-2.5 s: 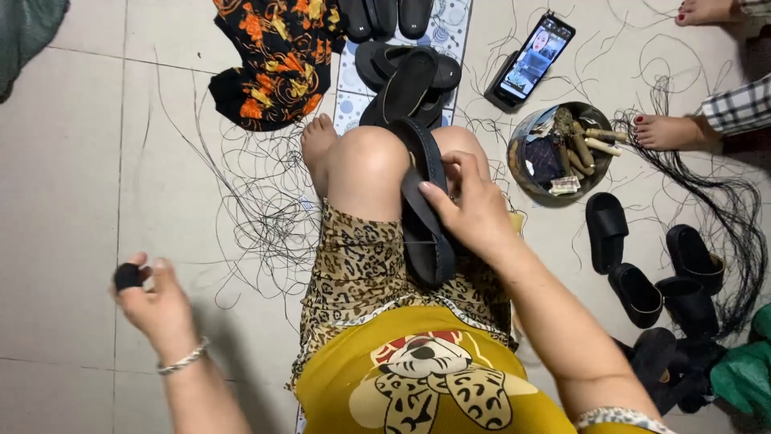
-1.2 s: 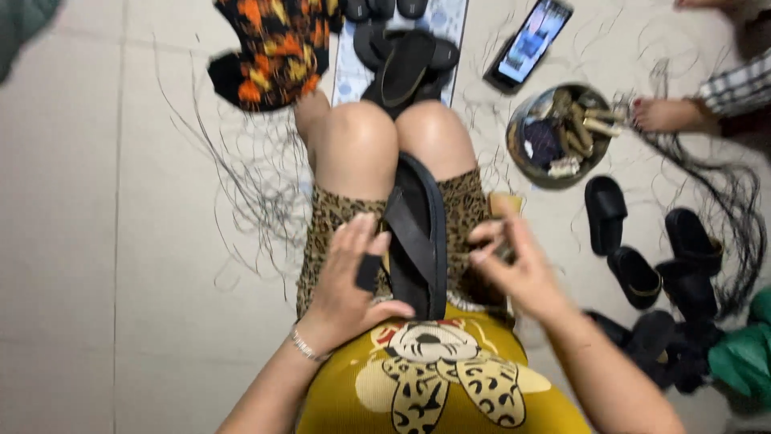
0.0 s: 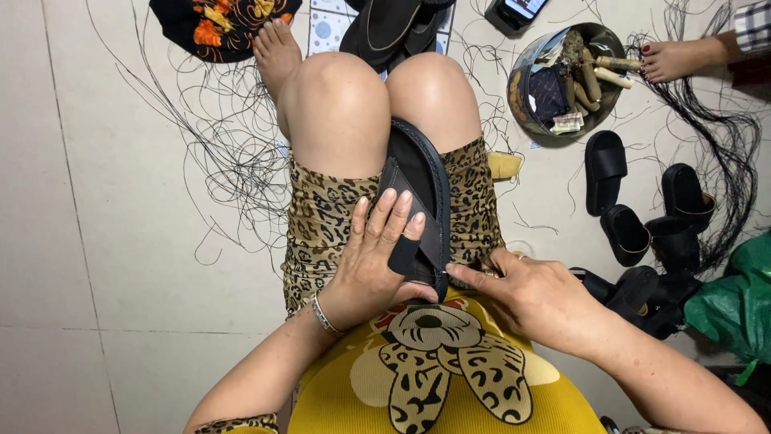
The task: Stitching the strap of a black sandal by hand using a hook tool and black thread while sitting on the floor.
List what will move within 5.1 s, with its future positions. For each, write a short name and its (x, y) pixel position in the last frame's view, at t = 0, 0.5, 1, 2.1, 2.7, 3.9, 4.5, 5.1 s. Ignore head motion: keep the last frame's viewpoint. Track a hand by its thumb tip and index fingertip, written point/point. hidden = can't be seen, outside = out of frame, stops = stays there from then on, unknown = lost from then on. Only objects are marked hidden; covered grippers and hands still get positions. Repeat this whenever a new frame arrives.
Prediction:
black thong sandal: (420, 210) (415, 207) (418, 221) (419, 208) (418, 206) (407, 218) (419, 211) (436, 204)
wooden-handled hook tool: (477, 275) (453, 278) (448, 282) (466, 281) hidden (447, 261) (472, 276) (479, 266)
black stitching thread: hidden hidden (418, 281) (462, 273) (414, 283) (309, 233) hidden hidden
left hand: (438, 295)/(424, 213) (438, 294)/(418, 209) (413, 300)/(405, 302) (442, 288)/(421, 280) (410, 283)/(430, 257) (199, 192)/(222, 221) (430, 284)/(387, 199) (461, 284)/(443, 199)
right hand: (488, 296)/(457, 269) (461, 295)/(449, 264) (453, 291)/(458, 275) (481, 275)/(480, 285) (439, 291)/(420, 284) (475, 241)/(479, 277) (488, 289)/(456, 263) (499, 291)/(475, 251)

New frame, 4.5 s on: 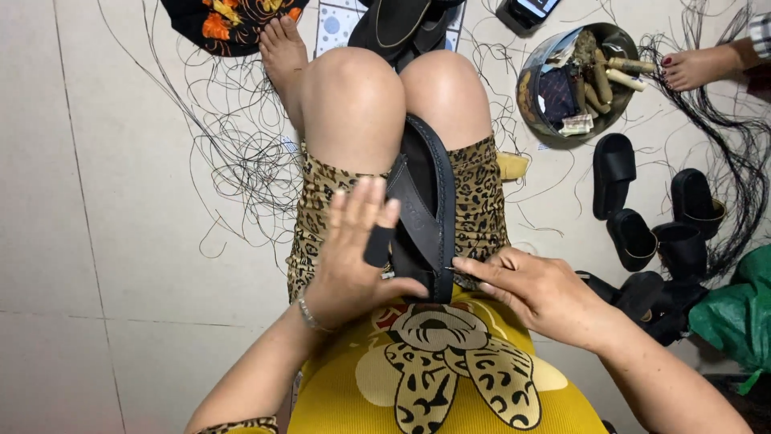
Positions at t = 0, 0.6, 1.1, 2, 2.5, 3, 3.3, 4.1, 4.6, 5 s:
black thong sandal: (422, 210) (438, 203) (433, 200) (428, 212) (428, 212) (428, 212) (432, 216) (425, 214) (429, 216) (430, 219)
wooden-handled hook tool: (475, 277) (481, 267) (455, 268) (501, 278) (459, 272) (459, 265) (454, 275) (484, 278) (483, 290) (484, 294)
black stitching thread: hidden hidden hidden (349, 118) (356, 156) (356, 147) (351, 159) (354, 160) stops
left hand: (432, 285)/(390, 199) (463, 284)/(447, 199) (451, 294)/(441, 199) (178, 189)/(158, 168) (431, 325)/(425, 328) (412, 272)/(420, 258) (435, 289)/(432, 256) (450, 283)/(415, 294) stops
right hand: (490, 290)/(458, 264) (501, 292)/(477, 251) (459, 271)/(457, 256) (648, 272)/(649, 237) (463, 273)/(478, 269) (466, 270)/(466, 256) (476, 287)/(469, 255) (501, 260)/(488, 260) (489, 269)/(488, 281) (502, 263)/(497, 268)

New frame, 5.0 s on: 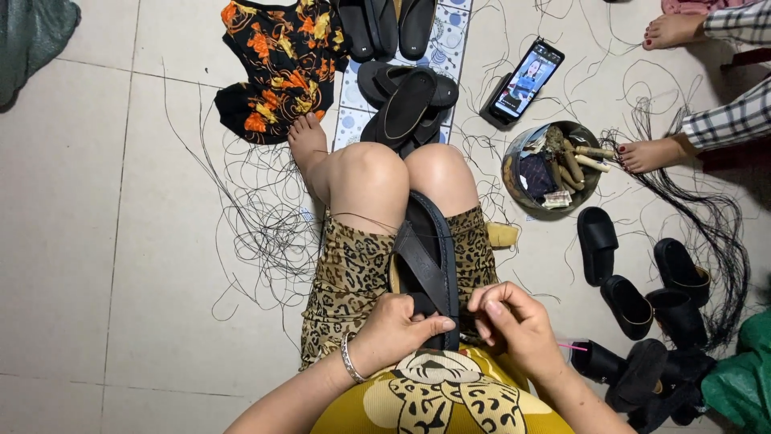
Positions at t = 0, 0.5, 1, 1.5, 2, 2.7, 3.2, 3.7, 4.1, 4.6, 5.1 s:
wooden-handled hook tool: (475, 334) (474, 338) (471, 335) (468, 332) (465, 328) (471, 312) (473, 316) (453, 313) (447, 309) (538, 317) hidden
black stitching thread: (364, 218) (365, 219) (368, 232) (373, 327) (344, 287) (405, 226) (403, 227) stops
left hand: (445, 326)/(416, 338) (445, 324)/(412, 337) (412, 340)/(419, 336) (346, 333)/(317, 344) (223, 252)/(249, 265) (394, 273)/(390, 231) (437, 275)/(440, 270) (408, 308)/(394, 277) (410, 309)/(416, 308) (354, 268)/(351, 250) (384, 299)/(375, 313)
right hand: (490, 306)/(486, 312) (486, 306)/(486, 319) (456, 353)/(431, 337) (750, 255)/(739, 261) (482, 342)/(471, 349) (490, 324)/(460, 300) (489, 337)/(459, 304) (456, 316)/(457, 316) (458, 316)/(460, 307) (510, 333)/(530, 330) (504, 289)/(501, 279)

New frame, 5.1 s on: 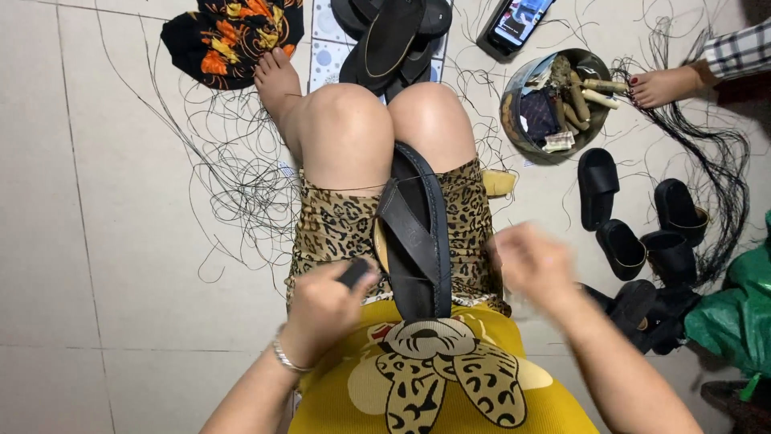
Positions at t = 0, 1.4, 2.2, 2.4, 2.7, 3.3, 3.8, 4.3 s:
wooden-handled hook tool: hidden (732, 211) (624, 223) hidden hidden hidden (483, 272) (476, 284)
black stitching thread: (385, 184) (362, 185) (378, 180) (367, 181) (398, 181) (370, 193) (399, 176) (399, 176)
left hand: (372, 270)/(363, 284) (220, 231)/(223, 216) (369, 294)/(372, 268) (338, 294)/(335, 280) (300, 279)/(325, 285) (228, 221)/(251, 252) (419, 292)/(376, 206) (446, 304)/(415, 212)
right hand: (502, 249)/(500, 239) (709, 234)/(695, 265) (625, 217)/(621, 203) (725, 285)/(730, 273) (582, 235)/(584, 207) (476, 250)/(496, 289) (496, 284)/(465, 254) (491, 295)/(458, 270)

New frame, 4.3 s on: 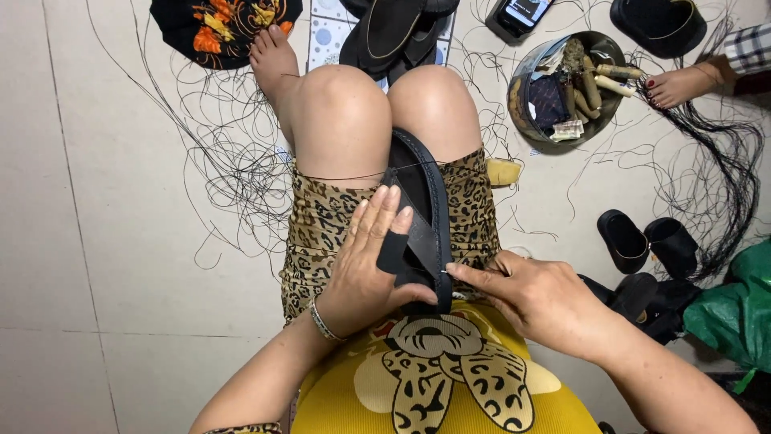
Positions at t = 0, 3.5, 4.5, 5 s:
black thong sandal: (420, 219) (403, 225) stops
black stitching thread: (392, 170) (372, 167) (381, 161) (414, 153)
left hand: (441, 301)/(411, 206) (270, 418)/(294, 384) (382, 282)/(366, 294) (402, 221)/(412, 210)
right hand: (489, 293)/(455, 266) (475, 269)/(478, 292) (692, 181)/(663, 185) (478, 294)/(487, 300)

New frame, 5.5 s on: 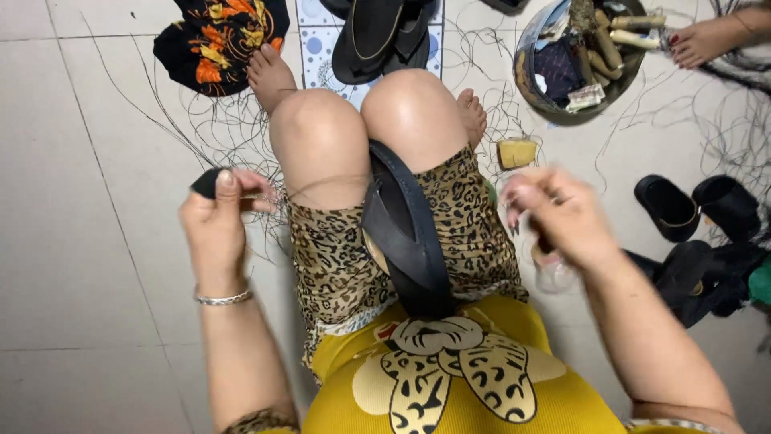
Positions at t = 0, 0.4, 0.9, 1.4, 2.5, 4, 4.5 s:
black thong sandal: (405, 231) (424, 225) (412, 220) (410, 223) stops
wooden-handled hook tool: (540, 239) (468, 279) (455, 274) (441, 270) hidden (488, 260) (467, 275)
black stitching thread: (331, 181) (352, 177) (352, 177) (345, 170) (376, 160) (355, 175) (350, 264)
left hand: (228, 180)/(238, 182) (415, 256)/(424, 238) (418, 242)/(419, 231) (389, 310)/(396, 309) (321, 244)/(322, 237) (354, 248)/(300, 205) (441, 299)/(394, 214)
right hand: (518, 202)/(522, 190) (488, 293)/(451, 269) (462, 282)/(452, 263) (447, 277)/(442, 255) (637, 174)/(641, 170) (501, 261)/(471, 229) (488, 282)/(451, 261)

